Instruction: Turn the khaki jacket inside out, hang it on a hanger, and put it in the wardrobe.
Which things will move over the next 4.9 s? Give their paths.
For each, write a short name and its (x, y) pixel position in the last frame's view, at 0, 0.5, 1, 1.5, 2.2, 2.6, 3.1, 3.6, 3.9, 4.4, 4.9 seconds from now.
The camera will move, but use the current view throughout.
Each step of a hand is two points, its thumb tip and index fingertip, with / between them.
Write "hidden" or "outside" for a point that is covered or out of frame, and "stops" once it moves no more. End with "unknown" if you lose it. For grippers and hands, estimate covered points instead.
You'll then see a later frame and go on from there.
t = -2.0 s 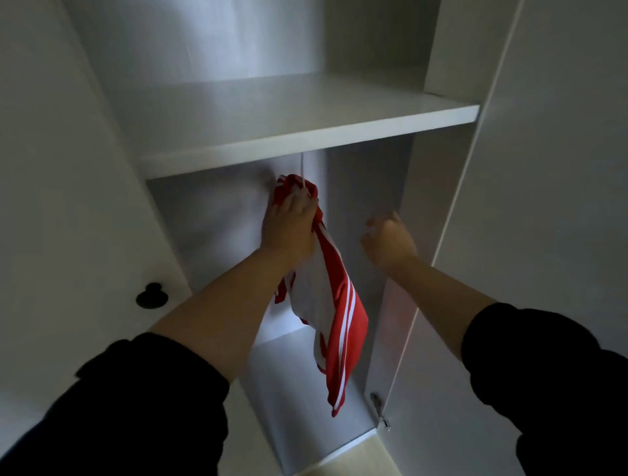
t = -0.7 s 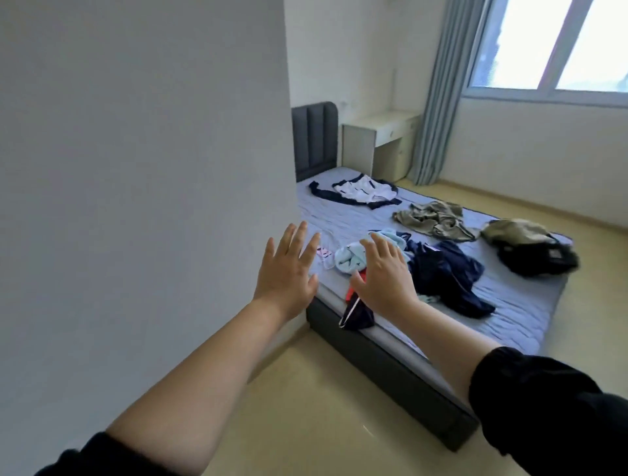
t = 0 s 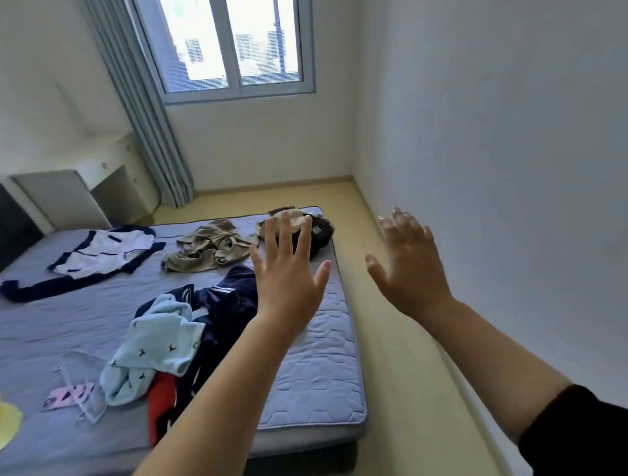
left hand: (327, 258)/(306, 213) (461, 189)/(450, 161) (392, 141)/(382, 125) (363, 121)/(355, 108) (312, 102)/(304, 93) (282, 96)/(273, 89) (234, 106)/(225, 101) (207, 127)/(200, 123) (198, 136)/(192, 133) (194, 161)/(194, 159) (213, 204)/(218, 207)
right hand: (369, 253)/(383, 217) (474, 191)/(483, 173) (411, 142)/(414, 135) (376, 117)/(378, 115) (318, 101)/(317, 96) (287, 94)/(285, 90) (236, 107)/(229, 105) (203, 124)/(193, 124) (193, 136)/(183, 137) (188, 162)/(181, 166) (206, 203)/(194, 207)

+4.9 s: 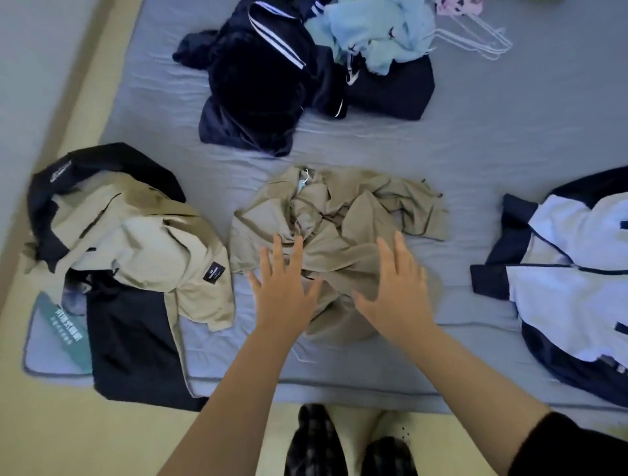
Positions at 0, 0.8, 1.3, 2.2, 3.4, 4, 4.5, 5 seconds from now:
khaki hooded jacket: (336, 240) (333, 254) (330, 254) (369, 308) hidden hidden outside outside
left hand: (319, 273)/(296, 234) (315, 264)/(315, 262) (327, 268)/(328, 213) (354, 320)/(355, 307) unknown
right hand: (350, 290)/(381, 236) (348, 285)/(348, 280) (334, 259)/(344, 214) (391, 330)/(394, 324) unknown

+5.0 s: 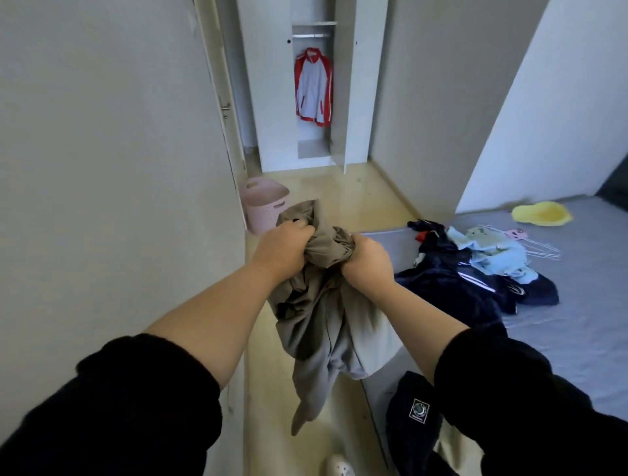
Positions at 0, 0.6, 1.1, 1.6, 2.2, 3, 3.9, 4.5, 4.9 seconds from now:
khaki hooded jacket: (324, 304) (321, 184) (297, 142) (322, 116) (356, 103) (403, 139) (400, 219) (382, 256) (382, 245)
left hand: (300, 246)/(304, 240) (304, 157)/(311, 156) (291, 120)/(294, 119) (320, 92)/(325, 94) (358, 82)/(365, 85) (423, 125)/(426, 129) (419, 216)/(420, 225) (399, 254)/(407, 264) (404, 251)/(403, 248)
right hand: (344, 257)/(346, 254) (327, 172)/(333, 171) (306, 128)/(310, 127) (329, 116)/(331, 112) (366, 106)/(365, 104) (410, 139)/(407, 141) (393, 221)/(386, 230) (372, 261)/(375, 270) (360, 265)/(359, 266)

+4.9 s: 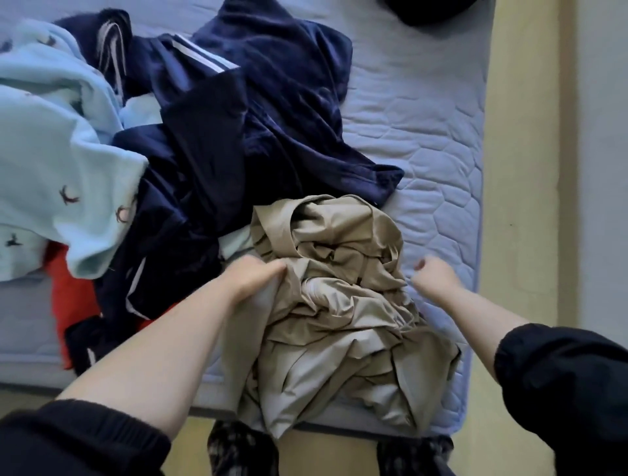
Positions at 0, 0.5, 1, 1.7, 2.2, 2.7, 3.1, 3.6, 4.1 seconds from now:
khaki hooded jacket: (334, 309) (336, 328) (362, 310) (356, 311) (339, 283) (342, 279) (336, 265) (358, 293) (394, 344)
left hand: (283, 260)/(272, 280) (313, 266)/(313, 263) (294, 167)/(315, 149) (245, 172)/(267, 157) (295, 278)/(265, 239) (219, 273)/(217, 268) (301, 360)/(281, 325) (295, 394)/(309, 382) outside
right hand: (414, 274)/(413, 276) (362, 298)/(376, 299) (463, 184)/(461, 187) (517, 175)/(523, 178) (400, 283)/(419, 276) (503, 285)/(507, 266) (379, 340)/(379, 353) (421, 363)/(412, 349) (451, 455)/(428, 463)

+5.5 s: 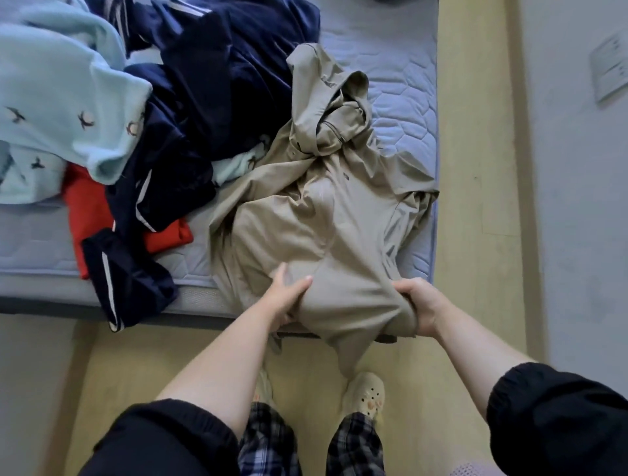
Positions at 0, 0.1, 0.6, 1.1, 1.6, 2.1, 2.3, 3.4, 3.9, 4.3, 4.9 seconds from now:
khaki hooded jacket: (324, 216) (326, 224) (332, 217) (337, 201) (322, 198) (309, 334) outside hidden hidden hidden hidden
left hand: (312, 278)/(295, 267) (333, 303)/(337, 302) (307, 230)/(311, 228) (335, 148)/(294, 129) (290, 136)/(308, 104) (260, 54)/outside unknown
right hand: (378, 287)/(368, 291) (416, 291)/(421, 293) (368, 238)/(380, 223) (354, 184)/(374, 157) (366, 158)/(380, 134) (355, 75)/(330, 114) unknown

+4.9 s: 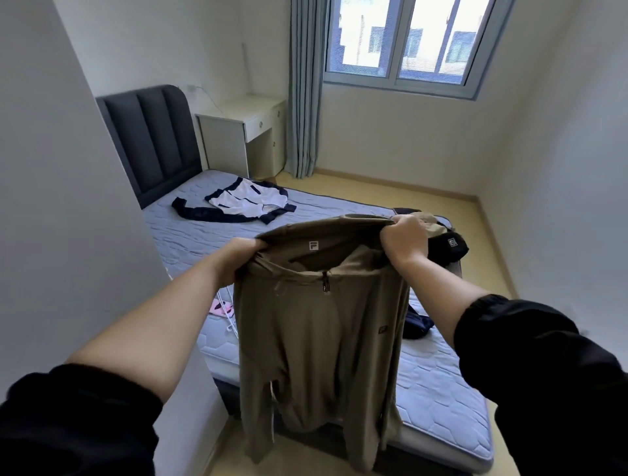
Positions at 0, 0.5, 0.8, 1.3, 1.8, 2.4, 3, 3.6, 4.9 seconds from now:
khaki hooded jacket: (319, 334) (289, 307) (291, 307) (284, 330) (270, 342) (265, 342) (289, 324) (324, 312) (594, 334)
white wire hanger: (228, 306) (228, 306) (228, 306) (228, 306) (233, 291) (231, 291) (278, 263) (345, 236) outside
left hand: (270, 248)/(275, 254) (231, 254)/(238, 256) (240, 271)/(239, 271) (233, 316)/(235, 314) (230, 334)/(232, 331) (230, 333)/(232, 331) (257, 287)/(256, 285) (307, 236)/(312, 240) outside/(627, 240)
right hand: (392, 237)/(388, 238) (344, 236)/(338, 237) (321, 249)/(315, 248) (283, 305)/(282, 304) (249, 306)/(248, 305) (243, 291)/(242, 294) (291, 270)/(285, 268) (369, 235)/(374, 242) outside

